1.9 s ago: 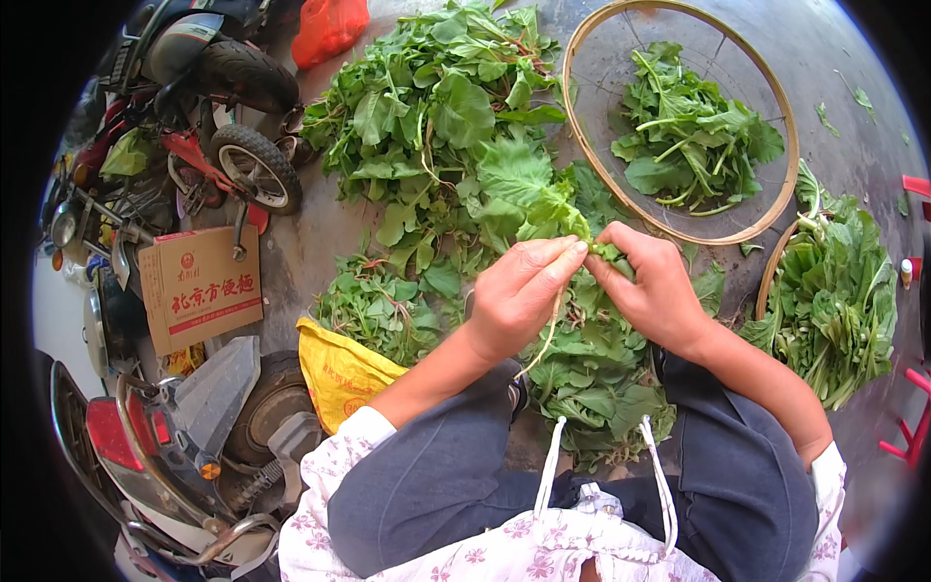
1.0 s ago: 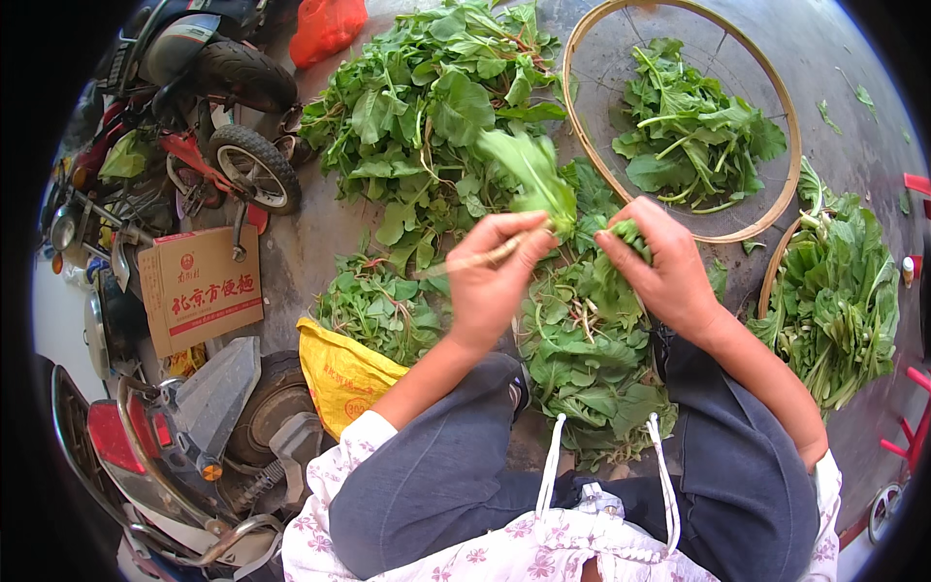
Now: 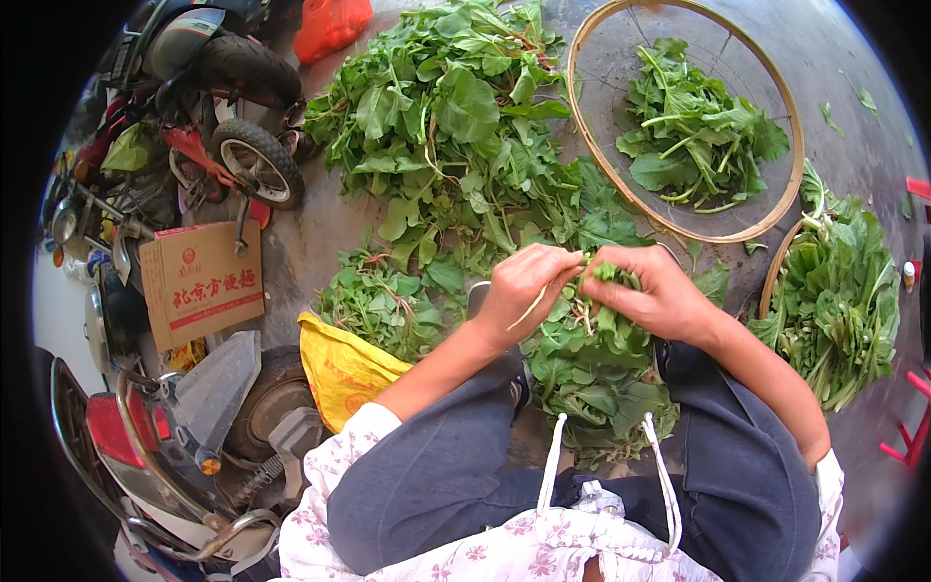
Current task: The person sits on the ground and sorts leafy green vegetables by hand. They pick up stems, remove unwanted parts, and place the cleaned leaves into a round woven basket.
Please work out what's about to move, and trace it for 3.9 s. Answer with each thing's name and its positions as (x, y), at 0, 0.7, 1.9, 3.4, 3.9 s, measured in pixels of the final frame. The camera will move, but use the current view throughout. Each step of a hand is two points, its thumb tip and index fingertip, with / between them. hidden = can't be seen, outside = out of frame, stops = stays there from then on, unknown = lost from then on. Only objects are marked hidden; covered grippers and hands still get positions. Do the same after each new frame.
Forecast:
small green leafy sprig: hidden (538, 247) (575, 248) hidden hidden
left hand: (575, 271)/(575, 257) (524, 273)/(531, 258) (564, 271)/(565, 245) (520, 306)/(533, 287) (462, 194)/(495, 207)
right hand: (591, 284)/(593, 280) (716, 126)/(745, 87) (592, 293)/(577, 279) (625, 246)/(621, 233) (588, 256)/(581, 249)

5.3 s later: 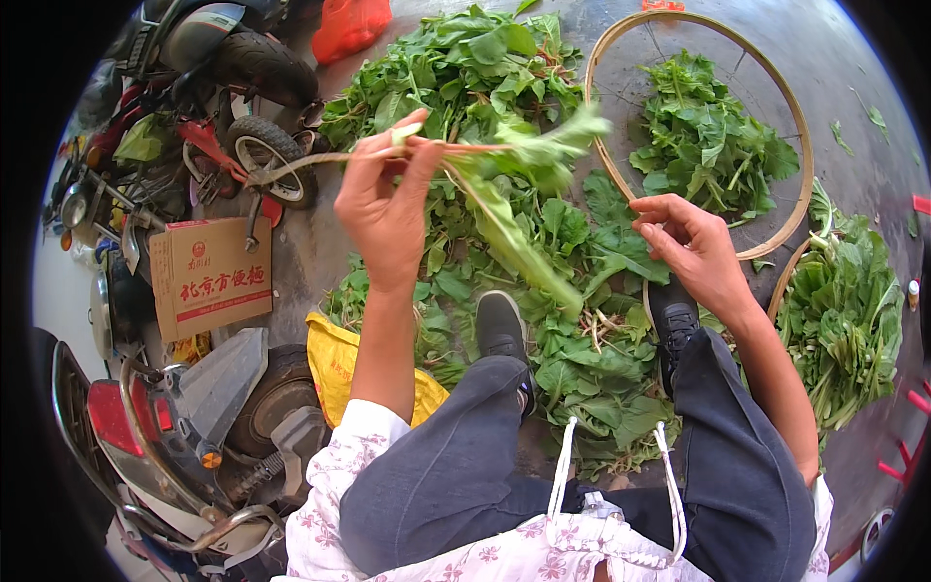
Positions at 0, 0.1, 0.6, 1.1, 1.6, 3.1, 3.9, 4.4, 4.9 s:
pink-stemmed leafy green with long root: (473, 172) (503, 190) (586, 259) (589, 289) (584, 334) (603, 306) (603, 269) (595, 308) (600, 271)
left hand: (442, 146)/(427, 117) (479, 164)/(472, 134) (572, 224)/(578, 219) (586, 248)/(584, 252) (577, 256)/(590, 262) (587, 279)/(592, 279) (592, 272)/(593, 268) (590, 290)/(589, 304) (596, 276)/(590, 267)
right hand: (646, 228)/(637, 206) (648, 220)/(639, 206) (597, 259)/(595, 253) (598, 274)/(604, 274) (607, 285)/(596, 290) (604, 300)/(610, 305) (605, 289)/(603, 276) (603, 325)/(604, 318) (607, 285)/(614, 283)

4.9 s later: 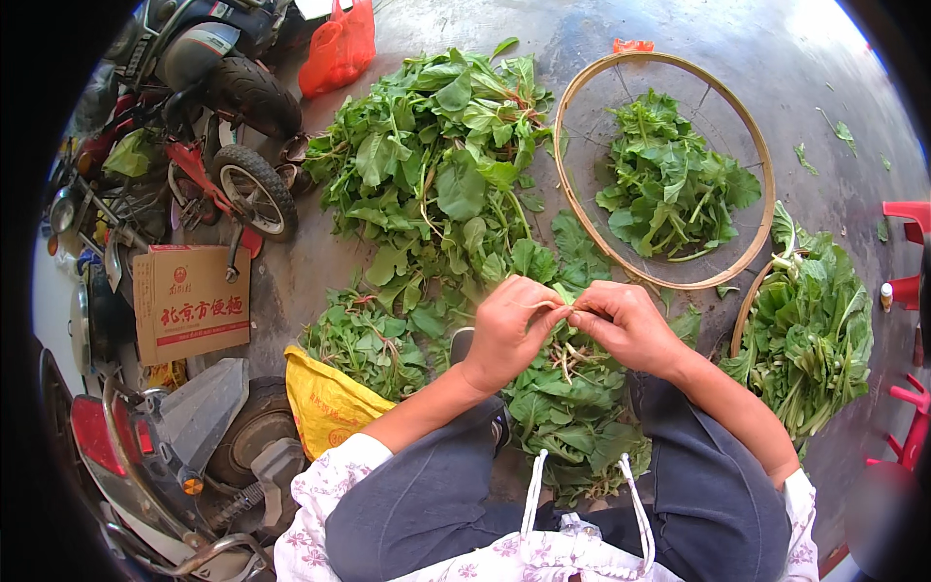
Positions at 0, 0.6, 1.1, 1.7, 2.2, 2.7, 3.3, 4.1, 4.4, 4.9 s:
pink-stemmed leafy green with long root: (567, 306) (573, 326) (671, 119) (665, 140) (665, 140) (665, 140) (665, 140) hidden hidden hidden
leafy green with thick forked stalks: hidden hidden hidden (520, 258) (549, 304) (540, 387) (559, 353) (585, 313) (575, 305) (580, 343)
left hand: (564, 310)/(558, 303) (542, 290)/(540, 283) (506, 218)/(524, 210) (497, 229)/(487, 218) (533, 296)/(537, 280) (530, 331)/(541, 320) (539, 317)/(542, 312) (530, 288)/(537, 289) (547, 294)/(547, 282) (544, 330)/(553, 328)
right hand: (574, 318)/(581, 317) (580, 318)/(583, 324) (710, 140)/(725, 111) (617, 263)/(612, 246) (564, 303)/(562, 277) (567, 322)/(561, 327) (563, 334)/(575, 318) (581, 276)/(580, 305) (559, 310)/(564, 316) (571, 354)/(570, 356)

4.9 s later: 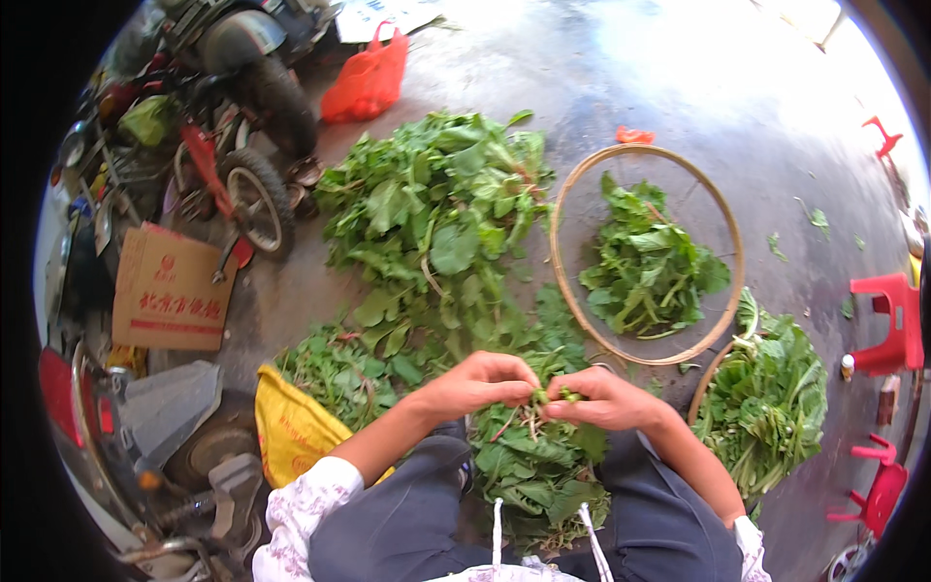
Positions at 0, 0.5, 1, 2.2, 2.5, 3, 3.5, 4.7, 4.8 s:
leafy green with thick forked stalks: (556, 403) (642, 325) hidden hidden hidden hidden hidden hidden hidden
slender green leafy stem: hidden hidden hidden (535, 331) (558, 334) (571, 345) (537, 377) (656, 282) (668, 276)
left hand: (525, 389)/(533, 389) (522, 388)/(529, 389) (521, 412)/(515, 405) (512, 369)/(515, 347) (525, 382)/(529, 368) (533, 379)/(528, 371) (519, 339)/(529, 343) (534, 431)/(522, 437) (534, 386)/(521, 391)
right hand: (548, 412)/(546, 414) (669, 282)/(657, 290) (653, 289)/(664, 244) (563, 363)/(554, 343) (548, 381)/(542, 362) (558, 378)/(562, 375) (568, 341)/(558, 352) (694, 261)/(684, 264) (695, 252)/(697, 245)

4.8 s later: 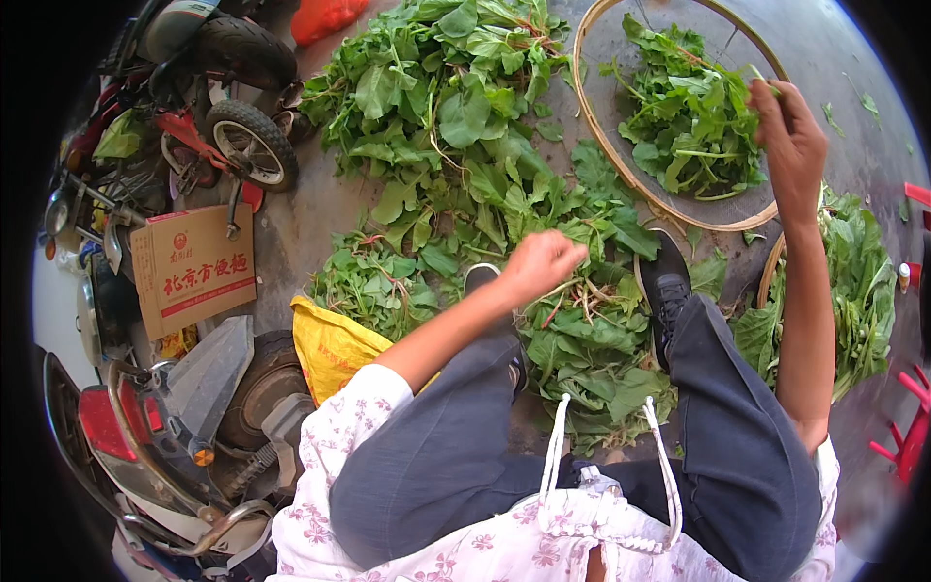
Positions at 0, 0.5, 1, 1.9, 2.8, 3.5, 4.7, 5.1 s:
slender green leafy stem: (727, 116) (711, 152) (711, 152) (711, 152) hidden hidden hidden hidden
short green leafy shoot: hidden (585, 224) (609, 227) (602, 237) (708, 136) hidden hidden hidden
red-stemmed green with narrow leaves: hidden hidden hidden hidden hidden (512, 214) (537, 194) (572, 221)
left hand: (581, 260)/(567, 267) (579, 228)/(579, 218) (599, 237)/(594, 231) (597, 254)/(593, 250) (515, 227)/(507, 233) (512, 225)/(502, 224) (536, 196)/(532, 182) (549, 210)/(555, 193)
right hand: (755, 89)/(755, 83) (647, 195)/(646, 186) (619, 241)/(617, 219) (612, 253)/(613, 251) (719, 131)/(725, 112) (625, 211)/(622, 213) (574, 275)/(566, 217) (588, 238)/(588, 243)

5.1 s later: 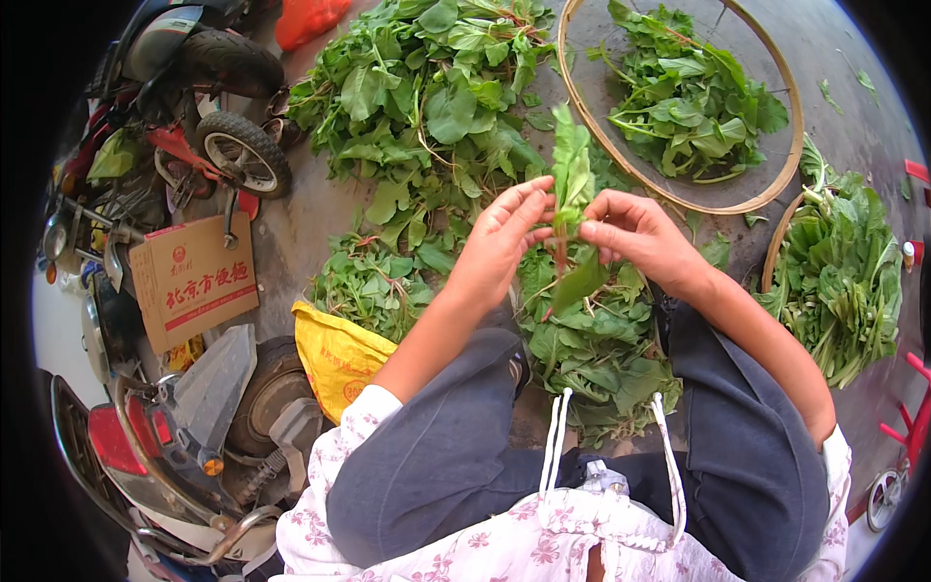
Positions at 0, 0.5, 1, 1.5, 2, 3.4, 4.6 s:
red-stemmed green with narrow leaves: (569, 211) (582, 187) (571, 223) (576, 233) (584, 227) (595, 318) (585, 257)
left hand: (543, 201)/(550, 182) (549, 221)/(549, 196) (548, 243)/(558, 232) (542, 246)/(554, 236) (571, 250)/(565, 219) (576, 287)/(579, 286) (571, 245)/(576, 252)
right hand: (585, 227)/(586, 233) (605, 203)/(608, 200) (587, 242)/(581, 201) (594, 244)/(593, 229) (589, 245)/(604, 238) (606, 289)/(603, 301) (588, 267)/(600, 258)

